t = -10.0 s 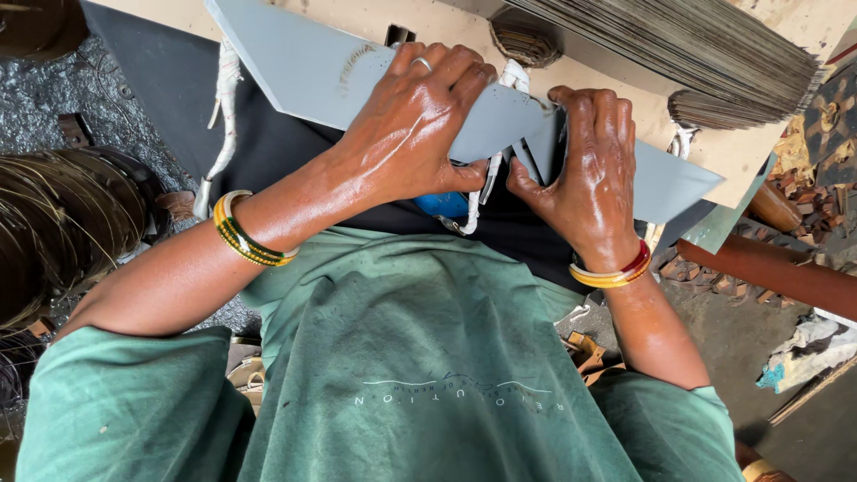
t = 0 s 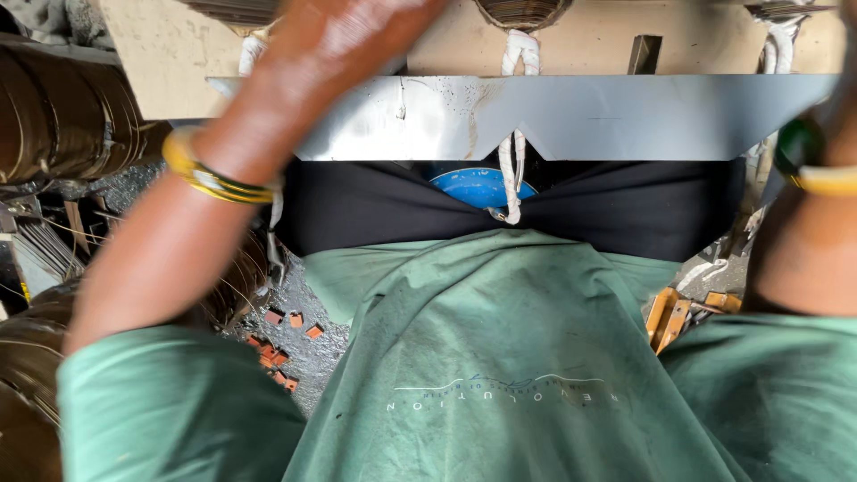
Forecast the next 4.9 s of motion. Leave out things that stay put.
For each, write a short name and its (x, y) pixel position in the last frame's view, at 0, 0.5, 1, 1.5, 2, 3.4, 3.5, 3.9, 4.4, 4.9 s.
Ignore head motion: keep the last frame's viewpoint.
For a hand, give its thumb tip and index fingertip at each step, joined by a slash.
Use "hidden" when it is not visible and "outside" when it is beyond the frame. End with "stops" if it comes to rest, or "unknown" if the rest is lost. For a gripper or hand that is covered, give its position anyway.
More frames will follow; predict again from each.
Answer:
bunch of notched grey steel sheets: (516, 114) (516, 114) (516, 114) (516, 114) (516, 114) (536, 79) (538, 83) (532, 77) (518, 121) (526, 125)

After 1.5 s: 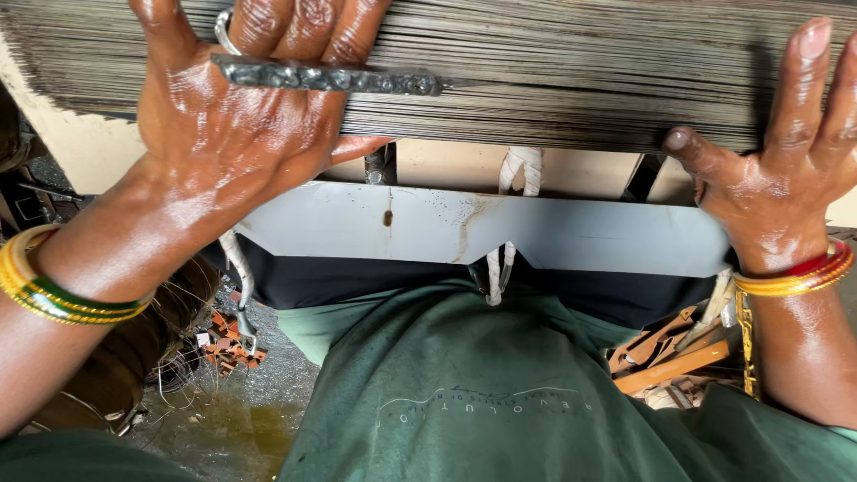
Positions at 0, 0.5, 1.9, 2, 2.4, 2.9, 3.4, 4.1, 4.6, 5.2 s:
bunch of notched grey steel sheets: (489, 225) (489, 225) (532, 201) (534, 211) (528, 215) (509, 248) (516, 237) (528, 285) (544, 277) (527, 255)
right hand: (683, 137)/(669, 116) (606, 224)/(639, 179) (585, 187)/(566, 193) (605, 193)/(568, 183) (611, 204)/(575, 189) (539, 300)/(572, 226) (534, 272)/(569, 211) (562, 321)/(610, 272) (571, 283)/(612, 256) (543, 279)/(572, 222)

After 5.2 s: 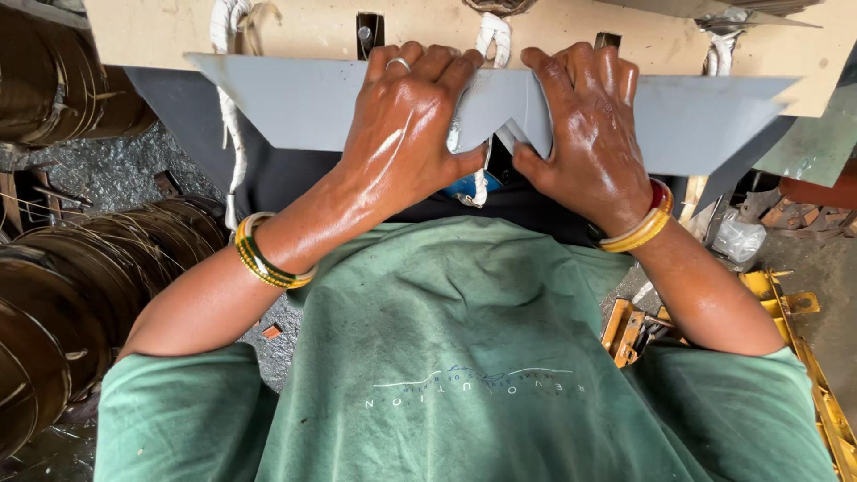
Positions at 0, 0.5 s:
right hand: (518, 149)/(533, 57) (521, 158)/(536, 76)

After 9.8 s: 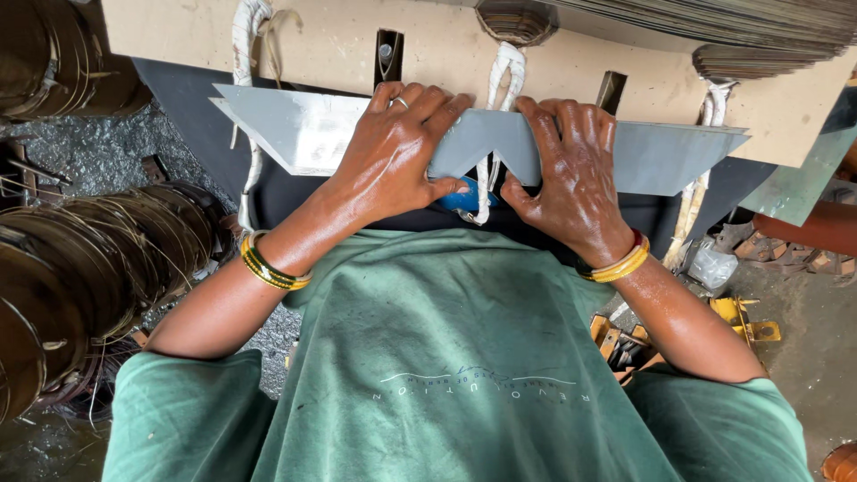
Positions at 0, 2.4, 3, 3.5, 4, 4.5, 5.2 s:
thin pointed tool with black taped handle: hidden hidden hidden hidden (675, 48) (674, 15) (664, 43)
left hand: (462, 196)/(463, 97) outside (496, 5)/outside (497, 12)/outside (492, 9)/outside (489, 18)/outside (493, 6)/outside
right hand: (509, 179)/(524, 99) (586, 53)/(617, 19) (608, 49)/(642, 20) (706, 131)/(752, 127) (642, 84)/(680, 89) (659, 57)/(678, 54) (640, 107)/(656, 115)

